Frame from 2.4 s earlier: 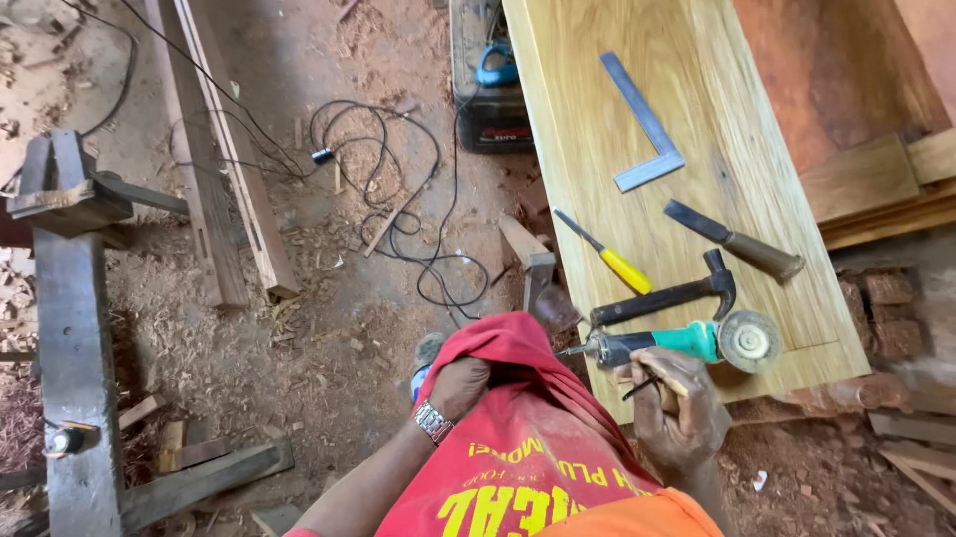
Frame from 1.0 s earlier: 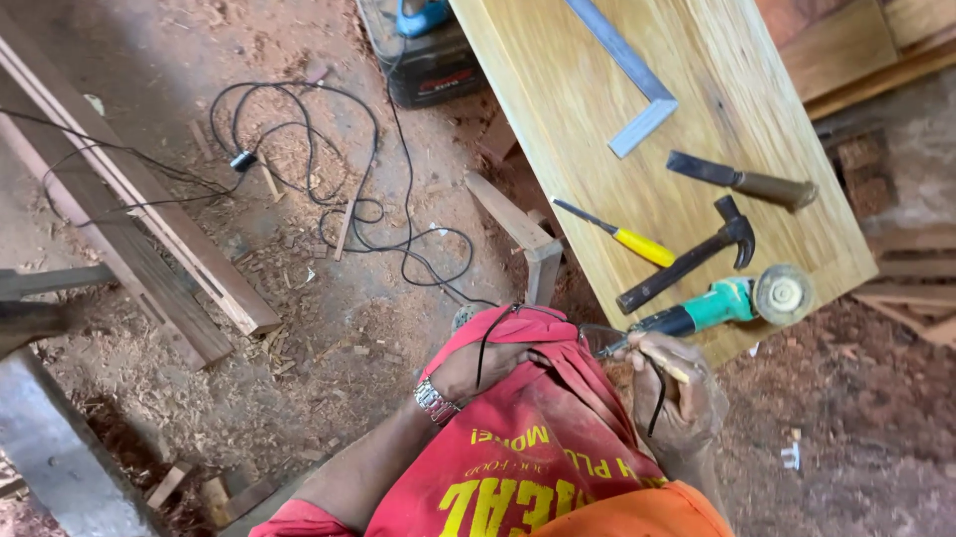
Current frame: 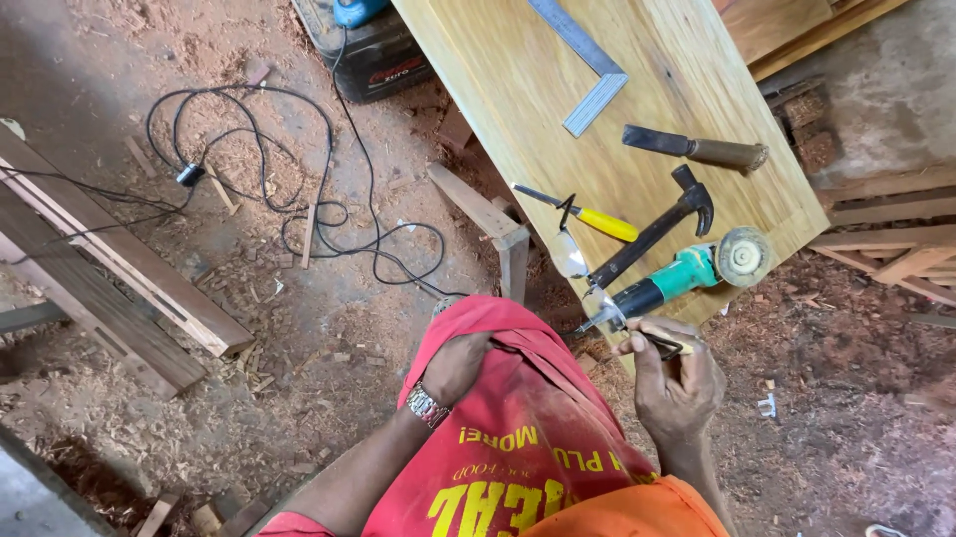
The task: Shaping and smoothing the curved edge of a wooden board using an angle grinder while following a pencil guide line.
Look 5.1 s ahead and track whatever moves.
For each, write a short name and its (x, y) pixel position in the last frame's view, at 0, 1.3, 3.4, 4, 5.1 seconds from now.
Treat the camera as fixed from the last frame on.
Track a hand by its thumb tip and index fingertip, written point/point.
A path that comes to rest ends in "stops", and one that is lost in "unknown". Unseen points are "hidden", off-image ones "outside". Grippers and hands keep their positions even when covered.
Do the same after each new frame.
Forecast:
green and black angle grinder: (683, 277) (683, 277) (683, 277) (672, 303) (951, 411)
black-framed glasses: (584, 277) (812, 425) hidden hidden hidden
short wooden pencil: (663, 340) (930, 493) hidden hidden hidden
left hand: (485, 344)/(497, 325) (580, 527)/(588, 483) (777, 439)/(774, 380) (665, 355)/(633, 318) (619, 366)/(584, 341)
right hand: (639, 337)/(645, 329) (895, 487)/(903, 471) outside (774, 431)/(753, 416) outside/(928, 382)

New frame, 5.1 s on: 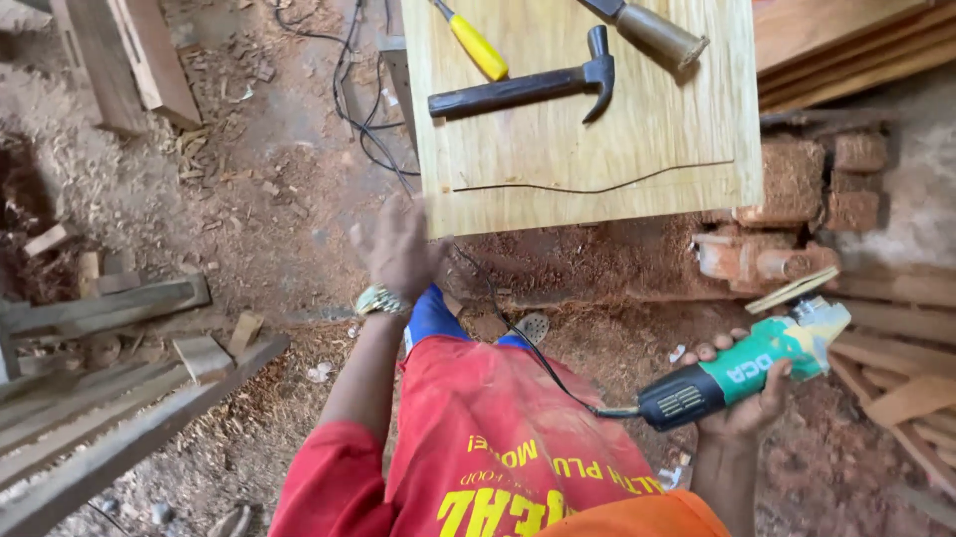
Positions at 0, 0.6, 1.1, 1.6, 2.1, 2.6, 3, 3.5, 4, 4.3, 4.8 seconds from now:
green and black angle grinder: (742, 368) (637, 321) (662, 309) (668, 273) (667, 294) (685, 275) stops
left hand: (450, 239)/(428, 206) (549, 381)/(605, 343) (543, 329)/(615, 300) (573, 296)/(613, 271) (583, 320)/(632, 285) (650, 310)/(672, 253) stops
right hand: (782, 361)/(737, 338) (680, 325)/(642, 292) (686, 294)/(668, 290) (677, 259)/(671, 257) (678, 276)/(677, 276) (690, 259)/(686, 263) stops

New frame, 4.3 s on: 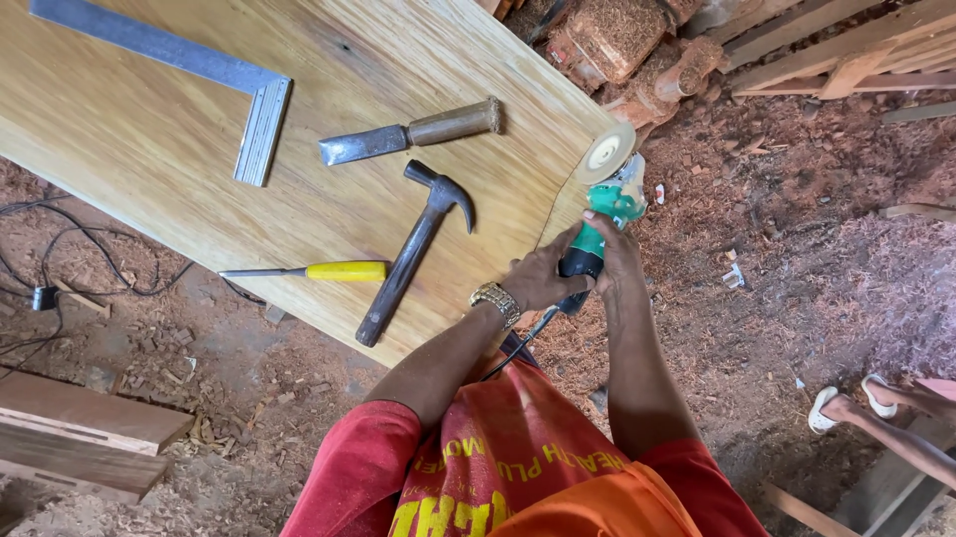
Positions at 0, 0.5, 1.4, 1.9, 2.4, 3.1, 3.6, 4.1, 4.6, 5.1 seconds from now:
green and black angle grinder: (599, 228) (598, 227) (598, 230) (597, 233) (596, 236) (588, 245) (585, 249) (582, 253) (576, 255) (571, 259)
left hand: (592, 288)/(574, 223) (591, 289)/(574, 222) (592, 292)/(573, 225) (593, 295)/(576, 228) (590, 297)/(573, 230) (584, 307)/(565, 242) (581, 312)/(561, 248) (579, 316)/(558, 252) (577, 319)/(554, 254) (574, 321)/(550, 257)
right hand: (589, 216)/(591, 212) (589, 215)/(590, 212) (589, 219)/(588, 218) (590, 223)/(591, 219) (586, 227)/(588, 224) (580, 235)/(582, 234) (576, 241)/(576, 238) (572, 244)/(573, 241) (566, 247)/(566, 244) (561, 250)/(561, 242)

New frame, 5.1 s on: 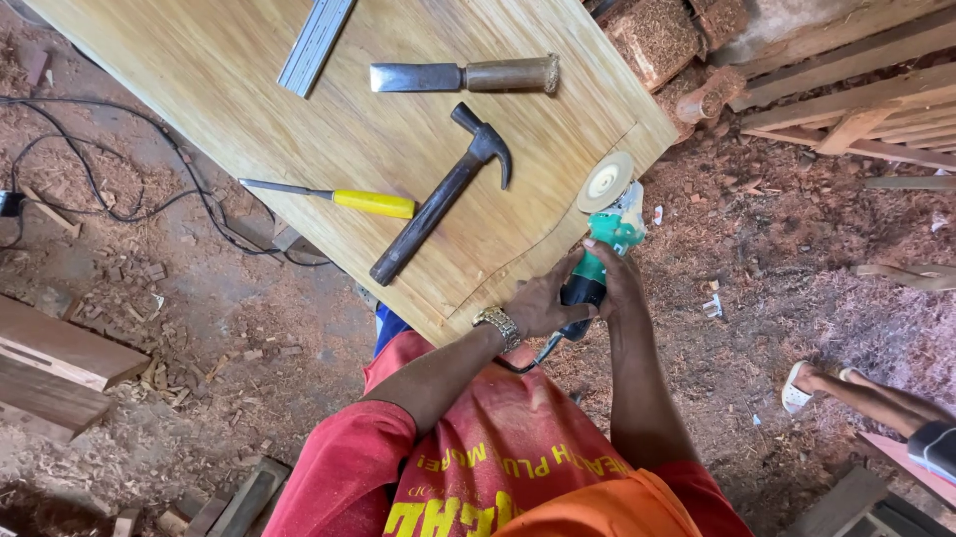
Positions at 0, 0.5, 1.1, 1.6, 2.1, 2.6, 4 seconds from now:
green and black angle grinder: (599, 254) (595, 262) (588, 274) (587, 277) (587, 280) (586, 288) (578, 306)
left hand: (594, 315)/(577, 249) (590, 326)/(572, 259) (580, 340)/(563, 271) (579, 344)/(564, 274) (577, 348)/(565, 276) (569, 355)/(564, 280) (552, 366)/(553, 298)
right hand: (592, 243)/(590, 236) (586, 252)/(587, 245) (577, 267)/(580, 260) (577, 271)/(581, 262) (578, 274)/(579, 267) (577, 282)/(578, 274) (571, 296)/(568, 291)

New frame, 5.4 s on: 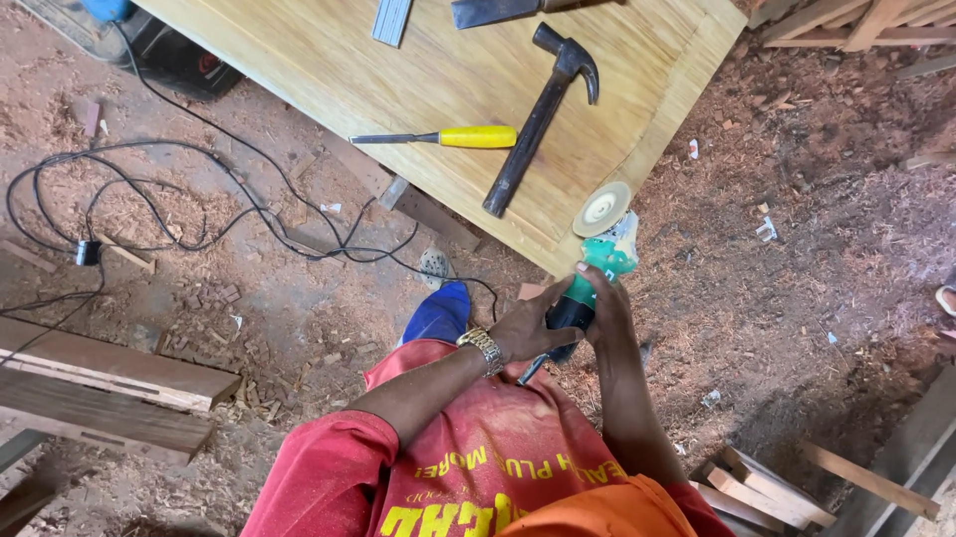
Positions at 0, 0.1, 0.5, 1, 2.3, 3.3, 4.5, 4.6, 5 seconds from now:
green and black angle grinder: (592, 274) (589, 276) (587, 284) (580, 286) (636, 404) (773, 319) (806, 185) (794, 174) (755, 224)
left hand: (579, 339)/(567, 273) (577, 341)/(564, 275) (578, 348)/(562, 282) (573, 350)/(555, 287) (509, 270)/(523, 223) (582, 189)/(571, 164) (793, 272)/(730, 231) (823, 274)/(744, 231) (791, 323)/(757, 281)
right hand: (585, 266)/(581, 261) (583, 268)/(579, 263) (581, 274)/(579, 267) (572, 277)/(573, 269) (635, 390)/(636, 385) (788, 299)/(775, 298) (807, 162)/(782, 164) (799, 158)/(773, 157) (770, 223)/(726, 211)

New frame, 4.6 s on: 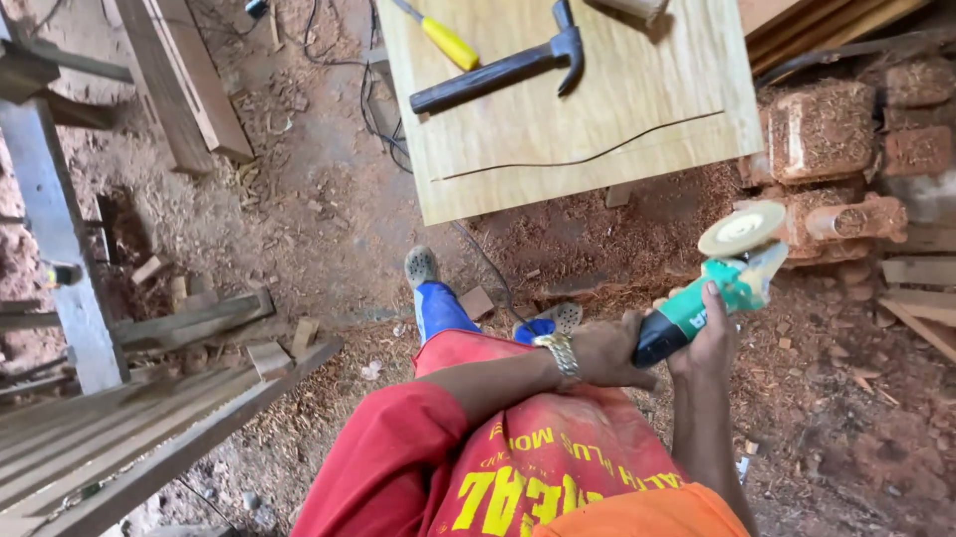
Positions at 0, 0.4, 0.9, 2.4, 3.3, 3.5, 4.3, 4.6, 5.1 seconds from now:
green and black angle grinder: (702, 298) (625, 287) (479, 292) (439, 273) (465, 272) (475, 268) (460, 273) (443, 273) (444, 270)
left hand: (656, 390)/(635, 320) (584, 382)/(601, 349) (465, 356)/(487, 323) (447, 316)/(444, 294) (466, 314)/(470, 272) (472, 310)/(481, 274) (457, 313)/(466, 280) (443, 313)/(452, 287) (445, 312)/(452, 284)
right hand: (714, 287)/(701, 279) (630, 285)/(615, 262) (465, 312)/(478, 292) (422, 284)/(433, 274) (451, 282)/(462, 270) (462, 280)/(473, 268) (452, 286)/(459, 276) (430, 284)/(439, 274) (429, 280)/(440, 270)

